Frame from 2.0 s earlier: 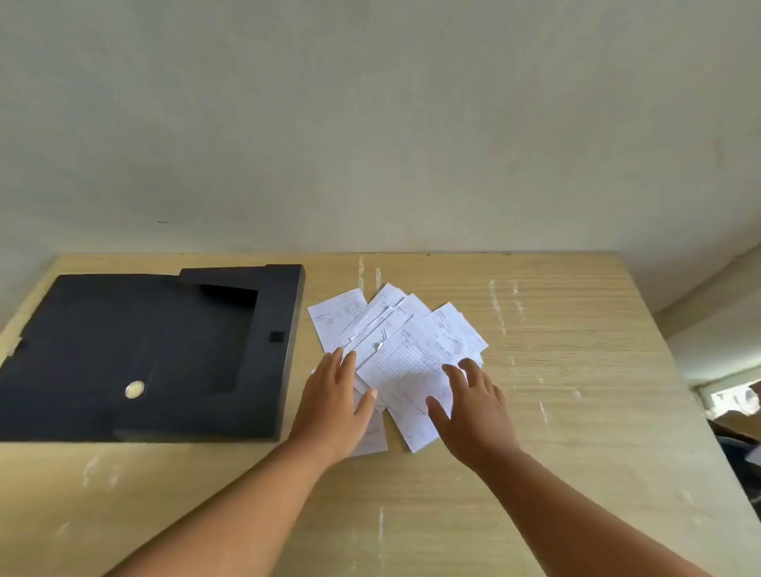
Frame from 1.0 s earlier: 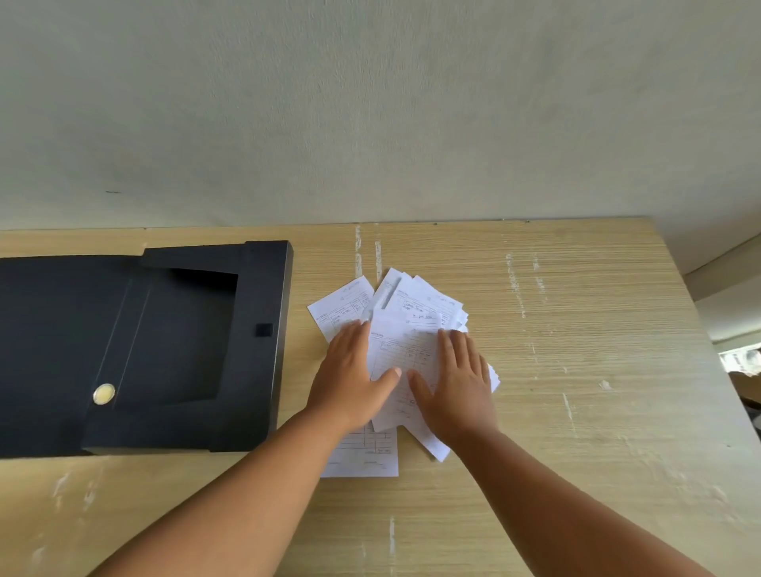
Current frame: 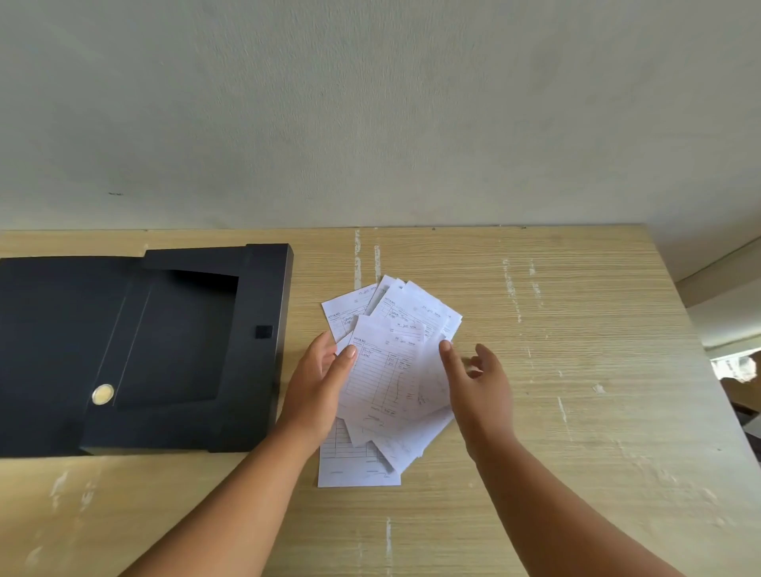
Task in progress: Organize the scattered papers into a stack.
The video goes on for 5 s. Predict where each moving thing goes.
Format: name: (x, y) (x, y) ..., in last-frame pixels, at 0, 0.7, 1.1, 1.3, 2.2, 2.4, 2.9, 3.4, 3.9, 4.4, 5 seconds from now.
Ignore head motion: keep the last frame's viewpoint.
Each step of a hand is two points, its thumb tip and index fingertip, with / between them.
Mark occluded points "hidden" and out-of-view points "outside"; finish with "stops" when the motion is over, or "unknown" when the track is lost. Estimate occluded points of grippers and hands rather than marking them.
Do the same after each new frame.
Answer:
stack of white paper receipts: (395, 366) (395, 363) (393, 359) (388, 356) (389, 356) (387, 356) (389, 358) (388, 359) (390, 358) (410, 346) (419, 330)
white paper receipt: (359, 452) (359, 452) (359, 452) (359, 452) (359, 452) (359, 452) (359, 452) (359, 452) (359, 452) (359, 452) (410, 439)
left hand: (357, 345)/(355, 326) (347, 346)/(355, 371) (373, 355)/(349, 322) (363, 362)/(349, 332) (359, 365)/(359, 336) (363, 364)/(359, 335) (355, 357)/(360, 336) (353, 360)/(359, 335) (353, 358)/(359, 334) (339, 343)/(332, 332) (389, 388)/(373, 373)
right hand: (443, 340)/(480, 343) (448, 340)/(464, 340) (411, 351)/(442, 345) (392, 337)/(425, 334) (390, 330)/(408, 329) (379, 328)/(402, 331) (398, 327)/(407, 325) (388, 330)/(404, 325) (389, 344)/(392, 345) (434, 360)/(428, 339) (437, 345)/(435, 328)

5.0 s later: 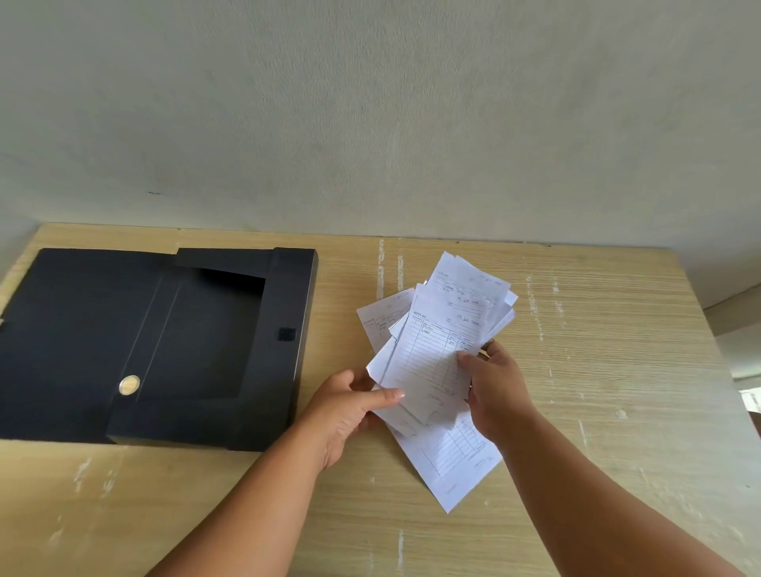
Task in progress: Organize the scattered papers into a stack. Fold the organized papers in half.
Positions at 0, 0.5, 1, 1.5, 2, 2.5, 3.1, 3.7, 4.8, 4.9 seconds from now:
stack of white paper receipts: (440, 343) (456, 324) (458, 336) (428, 364) (367, 351) (344, 353) (401, 350) (420, 341) stops
white paper receipt: (442, 452) (434, 418) (388, 394) hidden hidden hidden hidden hidden hidden hidden
white paper receipt: (382, 316) (382, 316) (382, 316) (382, 316) (382, 316) (395, 324) (466, 330) hidden hidden hidden
left hand: (410, 399)/(393, 383) (396, 386)/(395, 375) (368, 356)/(372, 345) (405, 342)/(402, 340) (356, 355)/(355, 342) (335, 356)/(333, 342) (391, 354)/(390, 338) (402, 347)/(401, 329) (404, 346)/(394, 332) (402, 347)/(393, 330)
right hand: (457, 358)/(456, 342) (468, 345)/(470, 329) (480, 350)/(472, 331) (457, 375)/(445, 356) (420, 342)/(413, 343) (405, 364)/(437, 325) (455, 374)/(427, 362) (444, 352)/(438, 342) (437, 349)/(433, 335) (436, 349)/(432, 333)

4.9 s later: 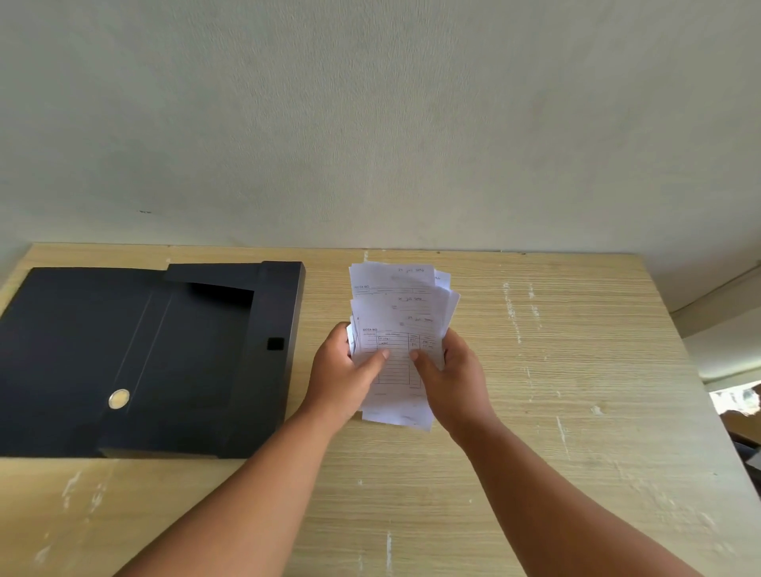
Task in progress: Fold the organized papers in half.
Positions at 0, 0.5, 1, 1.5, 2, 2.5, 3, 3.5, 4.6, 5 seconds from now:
stack of white paper receipts: (400, 339) (396, 338) (402, 312) (401, 343) (406, 339) (405, 344) (404, 343) (401, 340) (410, 349) (391, 330)
left hand: (385, 350)/(376, 335) (389, 351)/(375, 332) (386, 326)/(375, 322) (385, 351)/(373, 340) (384, 352)/(376, 333) (385, 339)/(378, 333) (393, 348)/(380, 334) (385, 332)/(373, 316) (402, 339)/(387, 314) (373, 328)/(363, 302)
right hand: (417, 352)/(413, 336) (414, 352)/(417, 336) (427, 332)/(424, 342) (421, 354)/(419, 346) (425, 360)/(432, 338) (425, 349)/(423, 339) (430, 358)/(424, 351) (418, 341)/(420, 334) (440, 312)/(423, 324) (423, 353)/(422, 338)

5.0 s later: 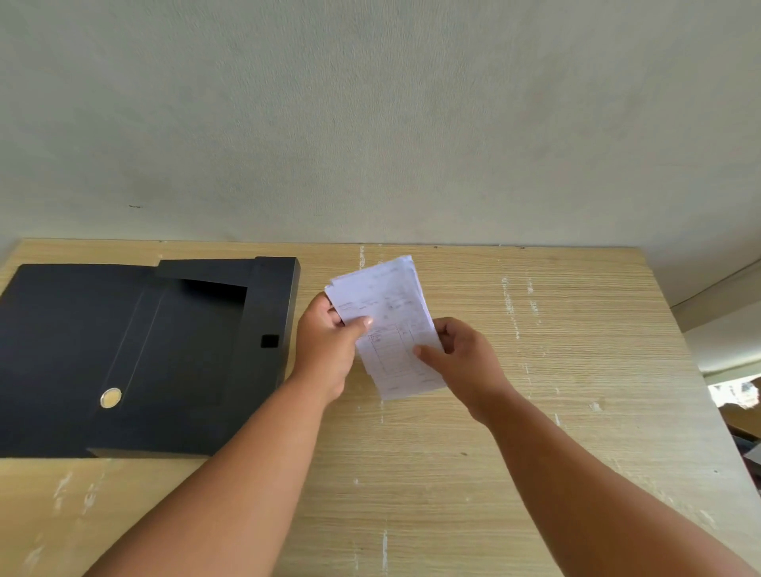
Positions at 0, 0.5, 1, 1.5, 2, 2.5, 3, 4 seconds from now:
stack of white paper receipts: (386, 327) (402, 340) (405, 350) stops
left hand: (368, 325)/(358, 299) (363, 343)/(349, 319) (374, 339)/(368, 332) (380, 342)/(365, 316) (386, 349)/(371, 321) (380, 352)/(371, 328) (365, 323)/(375, 339) (366, 351)/(370, 342)
right hand: (419, 351)/(419, 335) (445, 344)/(446, 341) (444, 344)/(441, 336) (446, 351)/(449, 344) (449, 359)/(452, 337) (443, 364)/(440, 334) (457, 329)/(438, 353) (459, 356)/(448, 351)

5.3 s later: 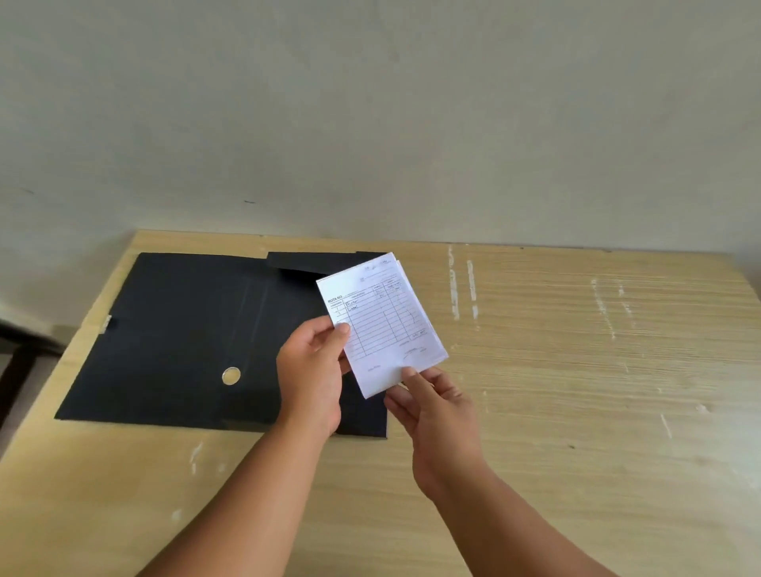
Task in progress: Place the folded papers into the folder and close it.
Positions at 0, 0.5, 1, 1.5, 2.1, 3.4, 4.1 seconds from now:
stack of white paper receipts: (382, 324) (290, 311) (320, 336) (328, 339) (323, 341) (323, 341) hidden
black box folder: (262, 343) (262, 343) (255, 342) (253, 340) (235, 336) (189, 329) (290, 328)
left hand: (342, 327)/(343, 318) (257, 304)/(260, 299) (297, 323)/(300, 330) (324, 329)/(309, 340) (172, 344)/(139, 344) (14, 295)/(66, 325) (267, 296)/(272, 336)
right hand: (403, 372)/(405, 372) (369, 346)/(405, 334) (369, 346)/(388, 327) (364, 349)/(391, 329) (209, 368)/(229, 335) (147, 331)/(188, 344) (324, 290)/(331, 320)

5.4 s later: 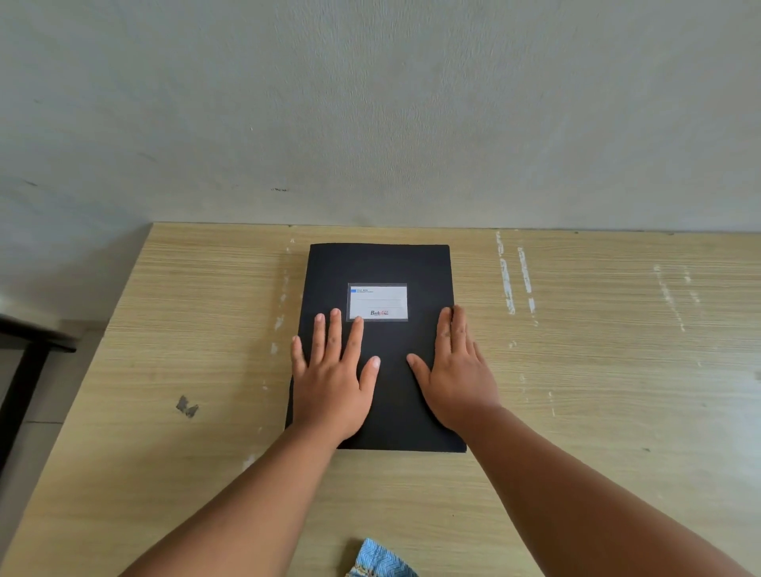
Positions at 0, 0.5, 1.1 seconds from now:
black box folder: (378, 347) (425, 355) (496, 316)
left hand: (374, 357)/(355, 319) (398, 367)/(373, 324) (469, 326)/(443, 290)
right hand: (411, 349)/(448, 307) (461, 379)/(480, 330) (536, 333)/(548, 293)

